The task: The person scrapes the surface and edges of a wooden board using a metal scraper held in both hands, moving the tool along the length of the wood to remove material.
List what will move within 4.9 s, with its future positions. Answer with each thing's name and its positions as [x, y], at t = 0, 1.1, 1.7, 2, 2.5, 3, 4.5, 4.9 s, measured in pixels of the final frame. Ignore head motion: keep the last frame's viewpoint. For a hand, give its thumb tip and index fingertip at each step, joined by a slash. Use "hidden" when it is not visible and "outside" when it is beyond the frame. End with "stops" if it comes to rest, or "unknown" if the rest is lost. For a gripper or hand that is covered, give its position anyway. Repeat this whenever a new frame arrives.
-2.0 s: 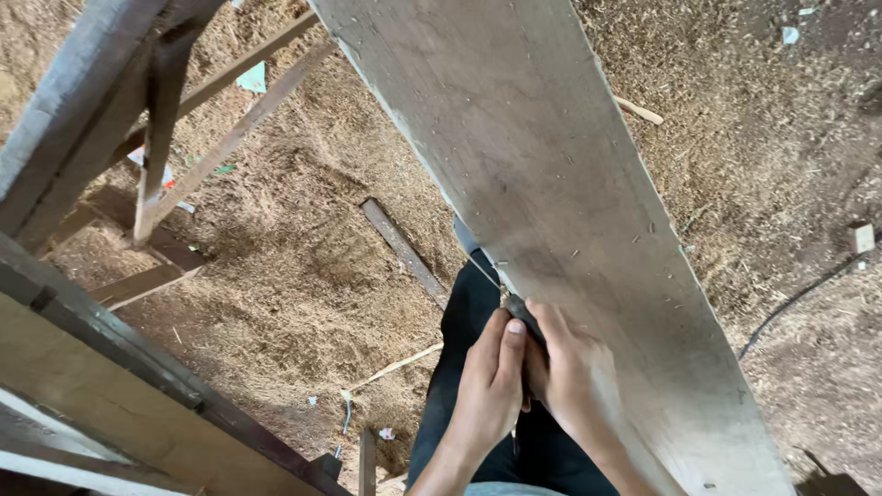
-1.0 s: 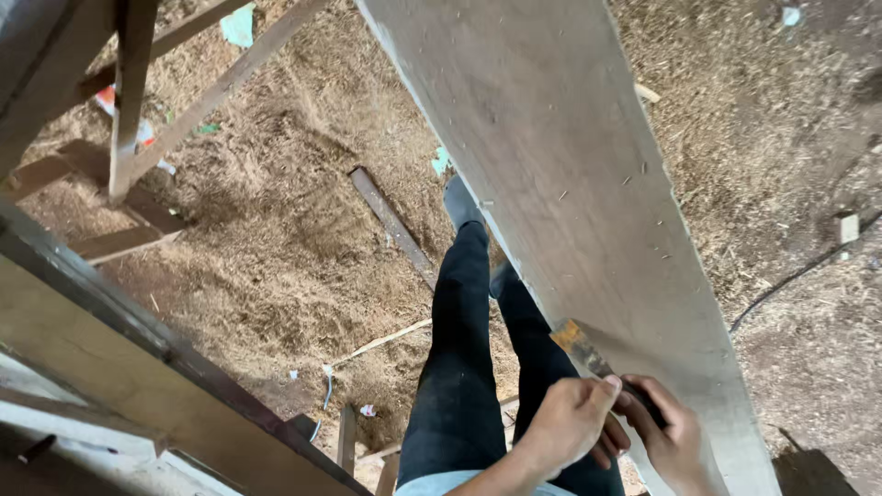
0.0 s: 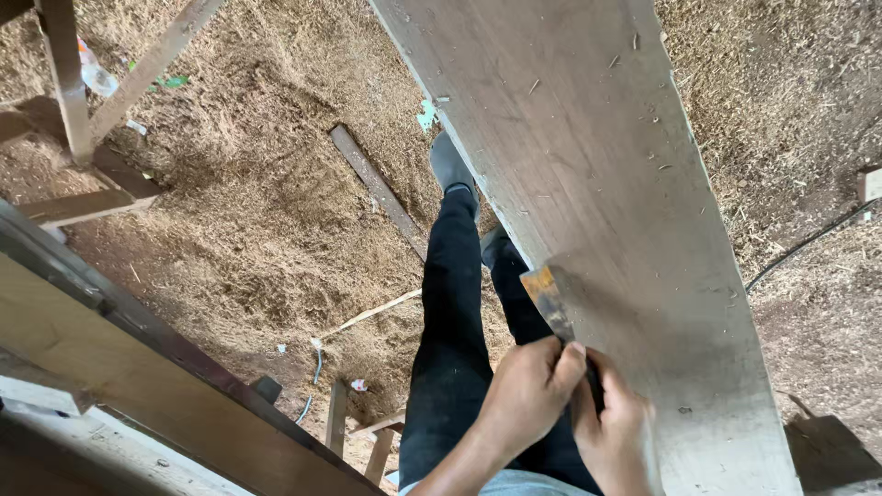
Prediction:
rusty metal scraper with black handle: [562, 327] [560, 315] [551, 306] [554, 305] [547, 285] [549, 276] [533, 278] [534, 269]
left hand: [576, 336]/[563, 367] [578, 331]/[561, 363] [571, 312]/[566, 350] [570, 308]/[566, 344] [569, 301]/[559, 339] [566, 294]/[558, 332] [587, 324]/[592, 330] [568, 309]/[582, 325]
right hand: [573, 361]/[579, 337] [579, 354]/[581, 334] [569, 336]/[570, 312] [569, 333]/[571, 311] [571, 327]/[575, 301] [574, 322]/[573, 301] [543, 316]/[550, 309] [544, 304]/[553, 301]

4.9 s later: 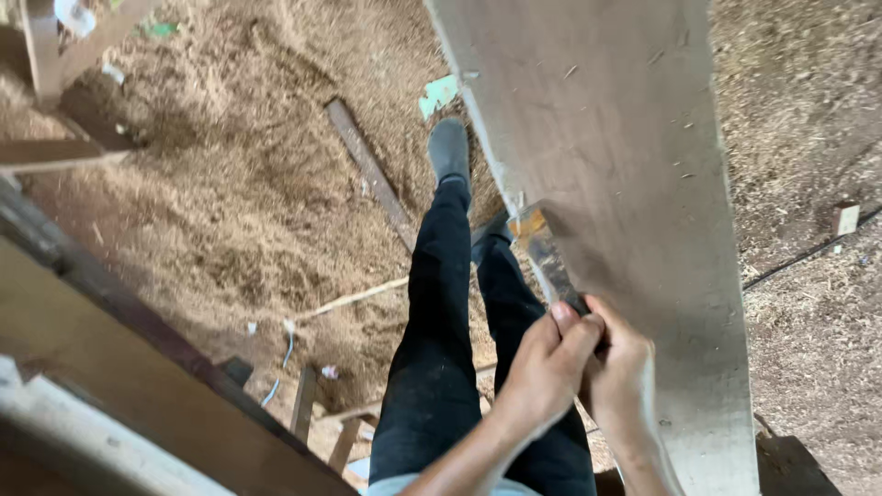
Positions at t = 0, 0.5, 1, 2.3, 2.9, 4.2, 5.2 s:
rusty metal scraper with black handle: [557, 278] [556, 269] [558, 291] [560, 283] [551, 287] [549, 273] [559, 296]
left hand: [591, 322]/[602, 339] [592, 316]/[597, 345] [597, 326]/[593, 351] [596, 336]/[594, 352] [589, 330]/[590, 351] [586, 321]/[586, 343] [590, 368]/[591, 380]
right hand: [563, 314]/[570, 313] [563, 314]/[576, 300] [563, 317]/[579, 298] [564, 326]/[580, 305] [558, 318]/[560, 301] [555, 308]/[574, 287] [567, 348]/[585, 330]

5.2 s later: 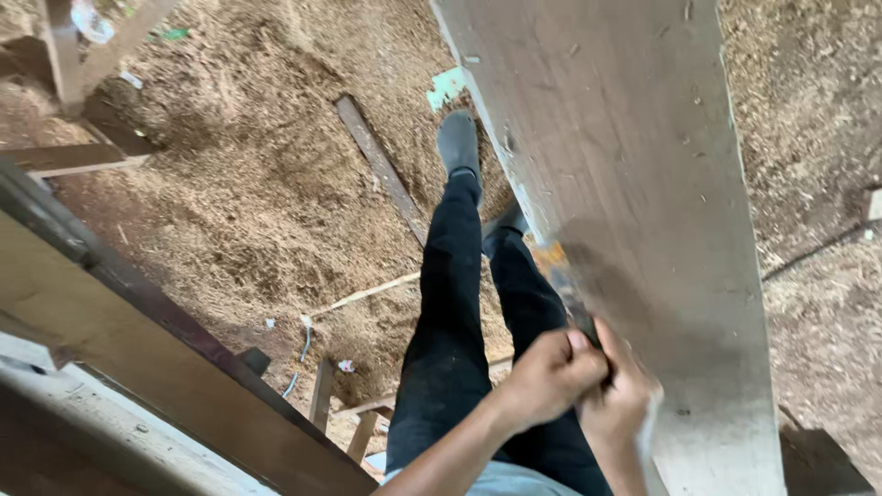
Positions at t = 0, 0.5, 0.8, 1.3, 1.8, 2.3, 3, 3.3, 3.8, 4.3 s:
rusty metal scraper with black handle: [572, 300] [585, 325] [572, 296] [564, 299] [549, 281] [568, 317] [572, 312] [585, 325] [574, 308] [564, 292]
left hand: [604, 371]/[604, 383] [609, 376]/[607, 388] [592, 354]/[592, 370] [590, 357]/[586, 371] [581, 330]/[582, 348] [594, 363]/[594, 376] [594, 358]/[597, 371] [610, 359]/[613, 373] [593, 350]/[592, 365] [588, 320]/[601, 328]
right hand: [581, 352]/[598, 334] [584, 348]/[605, 327] [570, 342]/[593, 319] [566, 341]/[584, 321] [561, 325]/[576, 303] [573, 343]/[581, 328] [580, 344]/[593, 325] [588, 349]/[603, 333] [576, 340]/[591, 315] [579, 330]/[582, 298]

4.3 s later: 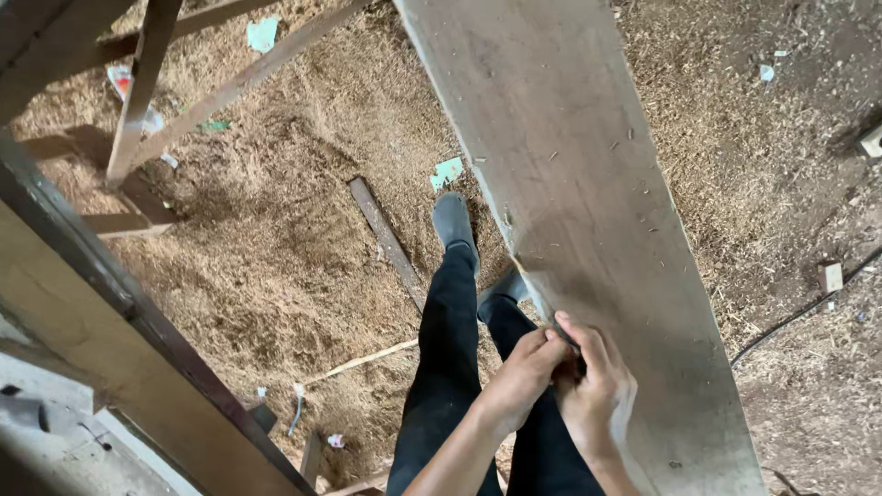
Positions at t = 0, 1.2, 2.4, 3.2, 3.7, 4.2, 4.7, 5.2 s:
rusty metal scraper with black handle: [544, 311] [566, 317] [567, 311] [550, 304] [537, 279] [537, 280] [513, 264] [525, 215]
left hand: [570, 338]/[583, 347] [593, 350]/[595, 353] [606, 332]/[603, 351] [578, 328]/[583, 340] [568, 308]/[566, 320] [565, 306]/[579, 314] [528, 298]/[525, 317] [540, 253]/[530, 271]
right hand: [561, 348]/[559, 312] [575, 353]/[584, 329] [589, 342]/[589, 318] [563, 338]/[568, 309] [560, 330]/[563, 302] [565, 328]/[563, 289] [525, 321]/[532, 276] [529, 267]/[543, 230]

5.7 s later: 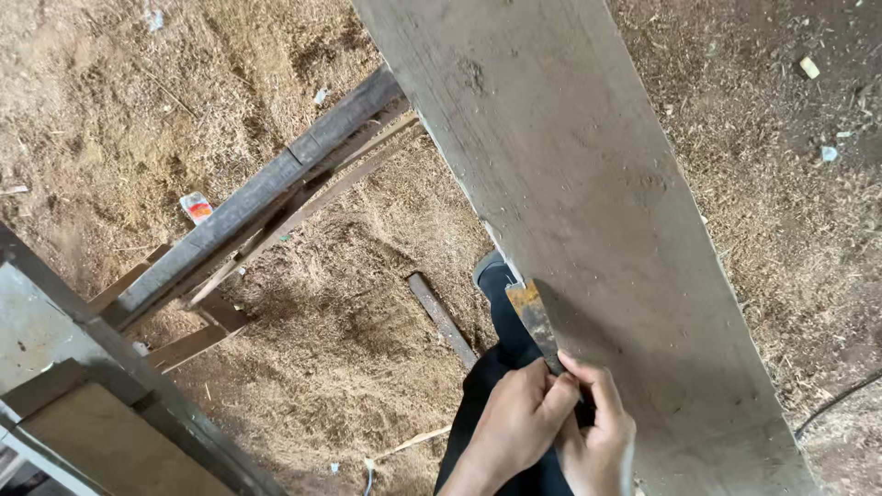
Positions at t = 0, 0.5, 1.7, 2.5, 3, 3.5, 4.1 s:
rusty metal scraper with black handle: [547, 344] [548, 328] [556, 325] [550, 320] [538, 320] [534, 317] [558, 347]
left hand: [570, 367]/[562, 377] [573, 358]/[577, 362] [573, 350]/[585, 360] [566, 331]/[580, 374] [557, 328]/[551, 378] [564, 347]/[557, 383] [584, 385]/[575, 414]
right hand: [558, 385]/[565, 346] [564, 370]/[570, 342] [573, 356]/[576, 326] [571, 354]/[566, 339] [554, 356]/[562, 336] [550, 370]/[553, 329] [571, 395]/[572, 371]

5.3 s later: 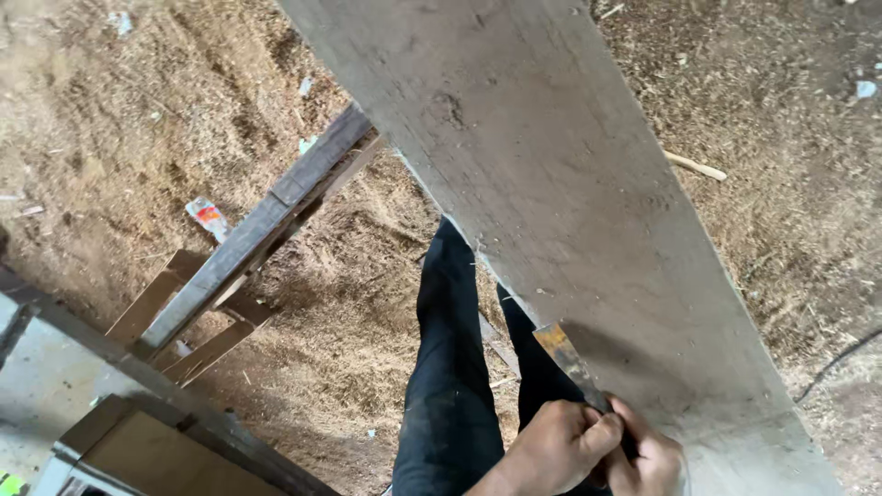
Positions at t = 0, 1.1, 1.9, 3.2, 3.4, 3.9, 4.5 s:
rusty metal scraper with black handle: [586, 384] [582, 410] [587, 398] [632, 365] [626, 342] [630, 339] [601, 327]
left hand: [617, 425]/[607, 449] [610, 434]/[597, 454] [614, 430]/[601, 455] [659, 414]/[653, 428] [660, 370]/[675, 405] [499, 252]/[477, 228] [488, 250]/[480, 243]
right hand: [602, 428]/[607, 401] [597, 423]/[601, 397] [602, 430]/[605, 397] [654, 418]/[660, 376] [654, 371]/[646, 349] [649, 378]/[656, 346] [612, 358]/[622, 332]

